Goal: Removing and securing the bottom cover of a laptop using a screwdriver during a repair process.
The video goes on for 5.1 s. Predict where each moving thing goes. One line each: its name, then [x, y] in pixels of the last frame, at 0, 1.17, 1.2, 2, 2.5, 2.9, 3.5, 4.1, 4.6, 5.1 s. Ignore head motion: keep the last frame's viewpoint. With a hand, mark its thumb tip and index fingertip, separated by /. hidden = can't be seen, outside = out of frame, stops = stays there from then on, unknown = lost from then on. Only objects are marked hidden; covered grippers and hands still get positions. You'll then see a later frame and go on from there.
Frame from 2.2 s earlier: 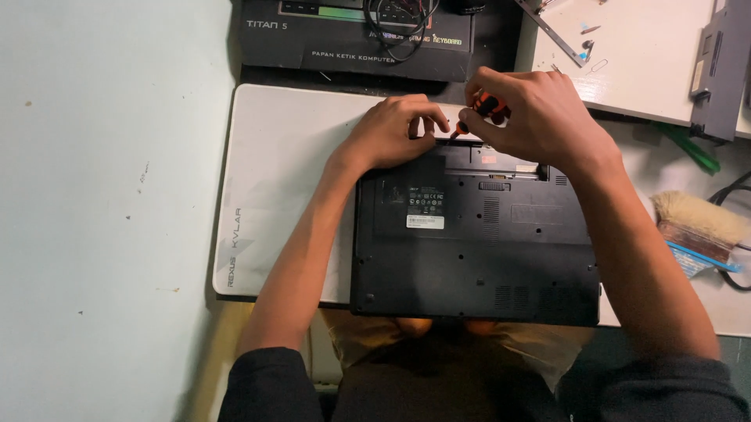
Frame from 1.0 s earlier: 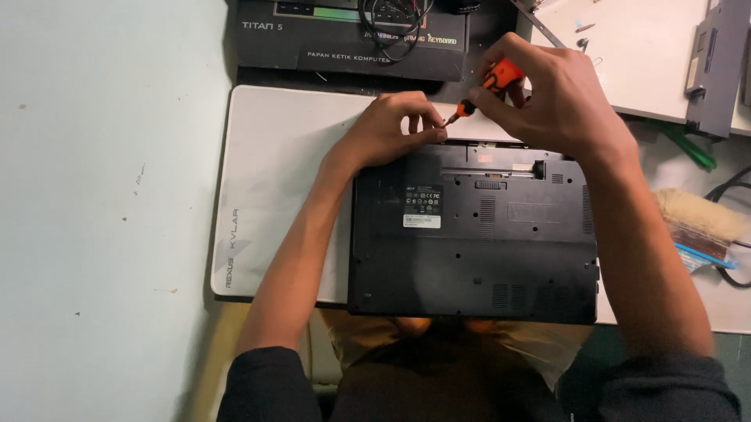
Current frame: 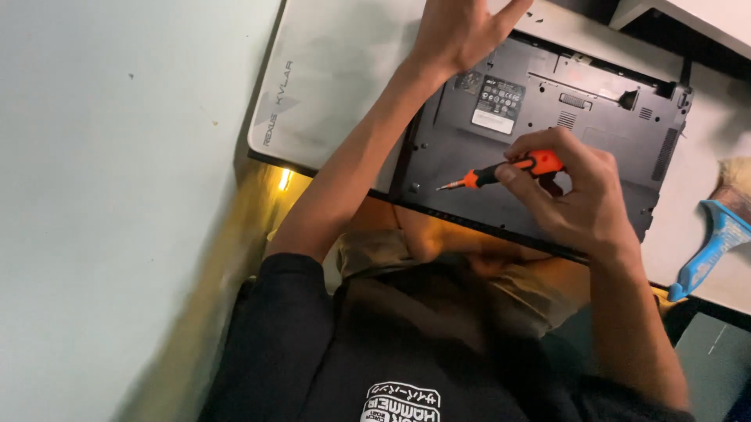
orange and black screwdriver: [505, 171] [481, 188] [494, 177] [464, 154] [587, 181] [552, 185] [607, 183] [658, 180] [621, 189] [653, 178]
right hand: [503, 173]/[516, 153] [482, 190]/[470, 177] [492, 181]/[480, 171] [468, 152]/[464, 141] [588, 187]/[584, 172] [556, 187]/[556, 175] [535, 190]/[531, 169] [655, 183]/[663, 176] [617, 191]/[641, 185] [644, 183]/[666, 165]

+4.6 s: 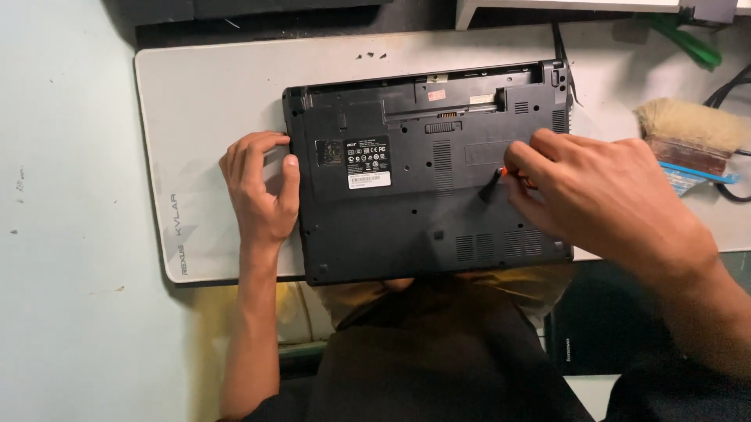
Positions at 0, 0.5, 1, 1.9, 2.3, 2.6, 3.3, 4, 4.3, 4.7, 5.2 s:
orange and black screwdriver: [516, 176] [534, 161] [461, 154] [464, 163] [463, 166] [511, 133] [448, 126] [377, 119] [324, 108] [291, 121] [311, 110]
left hand: [293, 159]/[289, 144] [295, 158]/[290, 141] [388, 58]/[392, 53] [285, 10]/[297, 16] [299, 13]/[304, 20] [305, 16]/[312, 25] [304, 21]/[308, 33] [278, 15]/[308, 24] [231, 8]/[286, 20] [206, 4]/[277, 11] [199, 6]/[274, 11]
right hand: [512, 180]/[535, 163] [528, 169]/[538, 145] [453, 157]/[466, 144] [447, 178]/[480, 144] [468, 178]/[462, 159] [504, 137]/[516, 121] [417, 150]/[428, 128] [379, 126]/[373, 108] [325, 102]/[323, 90] [291, 118]/[291, 107] [315, 118]/[301, 95]

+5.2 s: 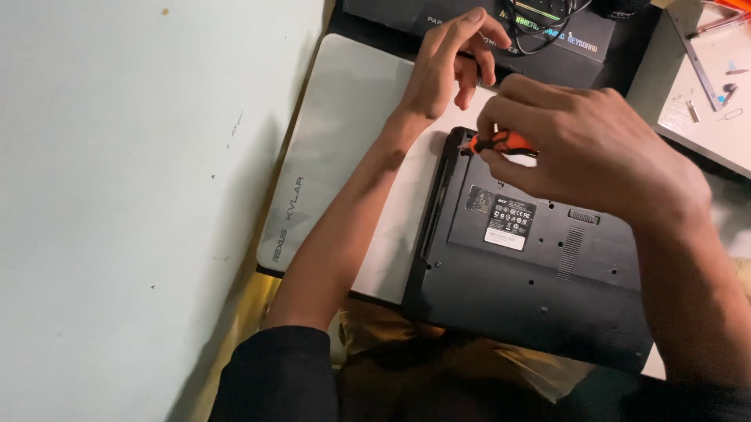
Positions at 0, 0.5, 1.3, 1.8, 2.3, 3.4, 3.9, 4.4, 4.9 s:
orange and black screwdriver: [498, 143] [485, 125] hidden hidden [480, 109] [484, 102] [488, 99] [490, 101] [602, 90]
left hand: [472, 17]/[507, 49] [480, 20]/[508, 53] [479, 25]/[504, 57] [489, 28]/[513, 56] [496, 23]/[518, 55] [503, 24]/[521, 58] [503, 26]/[520, 58] [506, 28]/[521, 63] [533, 94]/[534, 103]
right hand: [498, 152]/[495, 127] [481, 137]/[490, 104] [478, 119]/[494, 121] [469, 86]/[477, 69] [469, 106]/[486, 81] [468, 104]/[487, 77] [475, 107]/[489, 75] [476, 113]/[494, 78] [592, 89]/[615, 69]

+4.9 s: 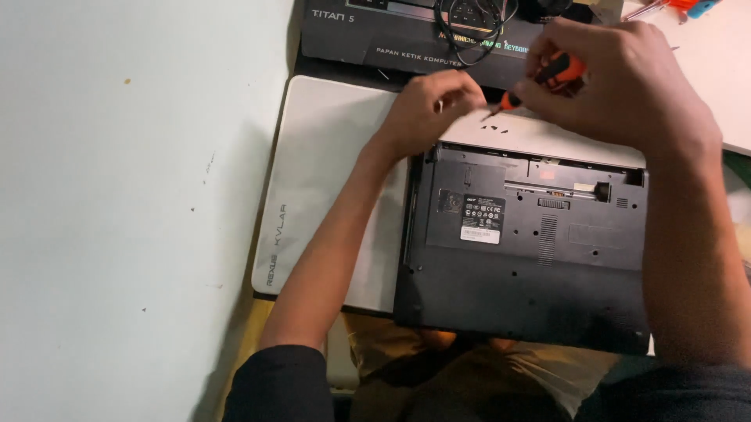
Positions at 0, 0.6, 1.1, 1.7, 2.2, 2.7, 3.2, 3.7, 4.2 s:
orange and black screwdriver: [535, 84] [617, 102] [671, 142] [644, 176] [711, 170] [662, 231] [653, 216] stops
black laptop bottom cover: [528, 246] [528, 246] [528, 246] [528, 246] [528, 246] [528, 246] [515, 241] [547, 247] [561, 250]
bunch of small black screws: [494, 128] [512, 122] [512, 115] hidden hidden hidden [360, 67] stops
left hand: [474, 100]/[480, 108] [495, 128]/[498, 124] [505, 119]/[509, 115] [464, 106]/[468, 114] [333, 90]/[339, 88] [369, 101]/[372, 81] [440, 223]/[426, 152] [457, 241]/[457, 178] [438, 280]/[441, 253]
right hand: [526, 85]/[540, 64] [615, 102]/[638, 91] [684, 140]/[704, 135] [657, 170]/[667, 166] [707, 179]/[730, 172] [663, 239]/[671, 238] [613, 254]/[646, 217] [644, 288]/[715, 228] [692, 276]/outside

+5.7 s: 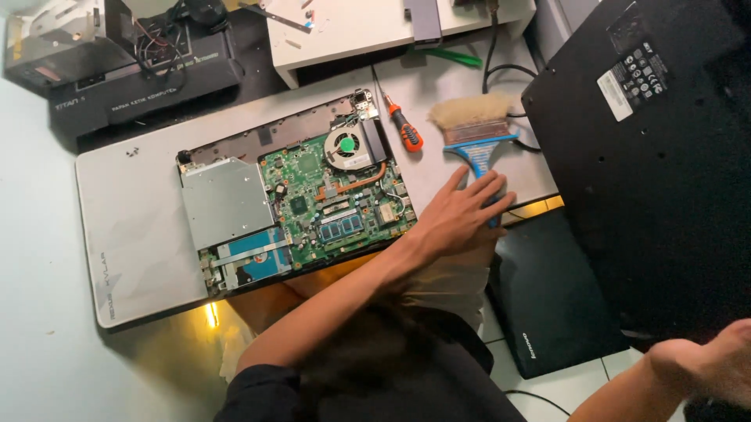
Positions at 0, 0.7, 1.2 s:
black laptop bottom cover: hidden [659, 173] [594, 101]
blue-handled paintbrush: [478, 147] [430, 160] [430, 160]
black power cable: [512, 70] [488, 92] [444, 89]
left hand: [504, 232]/[513, 191] [511, 161]/[504, 131] [477, 155]/[466, 110]

